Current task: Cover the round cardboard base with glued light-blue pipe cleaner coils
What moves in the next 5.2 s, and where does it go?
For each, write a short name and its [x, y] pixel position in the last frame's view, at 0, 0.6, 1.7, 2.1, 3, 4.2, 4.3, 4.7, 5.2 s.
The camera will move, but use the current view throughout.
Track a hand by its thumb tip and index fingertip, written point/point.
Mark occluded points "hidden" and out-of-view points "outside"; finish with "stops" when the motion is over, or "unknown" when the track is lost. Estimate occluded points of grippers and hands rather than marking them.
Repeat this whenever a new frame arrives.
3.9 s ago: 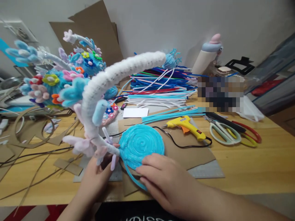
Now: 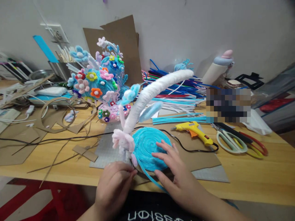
left hand: [133, 171]/[133, 178] [140, 180]/[140, 184] [138, 183]/[139, 186] [129, 183]/[133, 181] [129, 167]/[124, 161] [116, 164]/[115, 157] [118, 168]/[114, 160] [113, 156]/[106, 170] [125, 172]/[135, 164]
right hand: [157, 171]/[152, 158] [149, 175]/[138, 163] [140, 168]/[136, 165] [142, 166]/[134, 164] [144, 169]/[135, 164] [145, 170]/[134, 163] [145, 170]/[134, 163] [145, 170]/[133, 163] [146, 174]/[136, 165]

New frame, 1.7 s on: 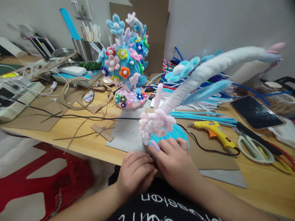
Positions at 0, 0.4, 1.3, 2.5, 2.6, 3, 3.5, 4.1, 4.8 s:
left hand: [153, 167]/[154, 169] [143, 165]/[148, 164] [143, 151]/[139, 145] [134, 146]/[132, 139] [136, 149]/[132, 142] [131, 138]/[123, 149] [139, 155]/[149, 149] [129, 138]/[127, 147] [122, 127]/[121, 127]
right hand: [156, 154]/[151, 151] [158, 153]/[149, 149] [159, 156]/[150, 149] [159, 157]/[149, 148] [159, 157]/[149, 149] [159, 157]/[148, 149] [161, 161]/[151, 151] [163, 165]/[157, 160] [167, 163]/[161, 159]

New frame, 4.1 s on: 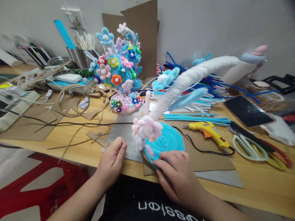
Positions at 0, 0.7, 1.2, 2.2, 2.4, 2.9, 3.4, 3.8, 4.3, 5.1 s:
round cardboard base with light-blue coil and white flowered stem: [164, 144] [164, 145] [164, 146] [174, 158] [180, 154] [187, 150] stops
left hand: [124, 144]/[123, 153] [118, 133]/[117, 133] [136, 151]/[142, 131] [174, 187]/[150, 140] [183, 177]/[162, 142] [199, 177]/[192, 164] [210, 179]/[195, 166] [205, 179]/[192, 167] [210, 181]/[196, 168] [202, 180]/[189, 168]
right hand: [160, 170]/[153, 165] [163, 168]/[157, 164] [181, 156]/[181, 138] [195, 155]/[186, 141] [196, 149]/[186, 139] [213, 163]/[214, 166] [204, 163]/[202, 168] [210, 161]/[209, 169] [217, 159]/[216, 170] [219, 179]/[210, 163]

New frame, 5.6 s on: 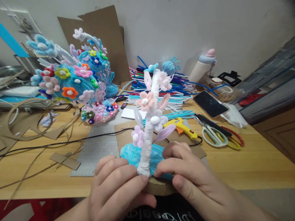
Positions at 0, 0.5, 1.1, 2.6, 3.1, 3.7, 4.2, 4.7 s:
round cardboard base with light-blue coil and white flowered stem: [148, 164] [146, 164] [147, 164] [144, 166] [147, 158] [152, 156] [153, 160] [154, 159]
left hand: [152, 193]/[143, 179] [150, 194]/[140, 178] [148, 191]/[147, 172] unknown
right hand: [172, 181]/[160, 186] [169, 172]/[157, 179] [164, 177]/[155, 179] [164, 213]/[161, 168] [186, 148]/[183, 135] [187, 140]/[190, 143] [201, 147]/[199, 144] [201, 150]/[205, 136]

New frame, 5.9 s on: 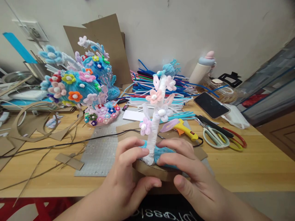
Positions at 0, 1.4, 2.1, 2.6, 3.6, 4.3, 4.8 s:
round cardboard base with light-blue coil and white flowered stem: [157, 161] [152, 167] [153, 164] [154, 167] [150, 166] stops
left hand: [153, 178]/[146, 152] [153, 197]/[136, 156] [154, 192]/[134, 161] [150, 198]/[130, 156] [108, 157]/[101, 137] [136, 160]/[134, 169] [69, 155]/[81, 171]
right hand: [171, 182]/[158, 167] [164, 189]/[168, 173] [167, 184]/[173, 172] [168, 188]/[171, 171] [166, 189]/[167, 168] [166, 196]/[167, 172] [166, 193]/[166, 171]

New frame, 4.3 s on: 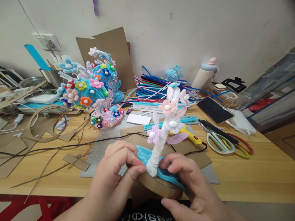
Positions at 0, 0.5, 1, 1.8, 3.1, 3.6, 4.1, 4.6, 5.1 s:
round cardboard base with light-blue coil and white flowered stem: [156, 170] [155, 169] [150, 167] [151, 165] [152, 165] [150, 166] stops
left hand: [141, 162]/[139, 171] [84, 155]/[92, 170] unknown
right hand: [169, 199]/[170, 174] [169, 196]/[170, 174] [159, 194]/[158, 167] [195, 185]/[189, 183] [179, 178]/[165, 170] [174, 181]/[153, 185] [171, 182]/[151, 185] [164, 197]/[153, 182] [166, 185]/[157, 181]

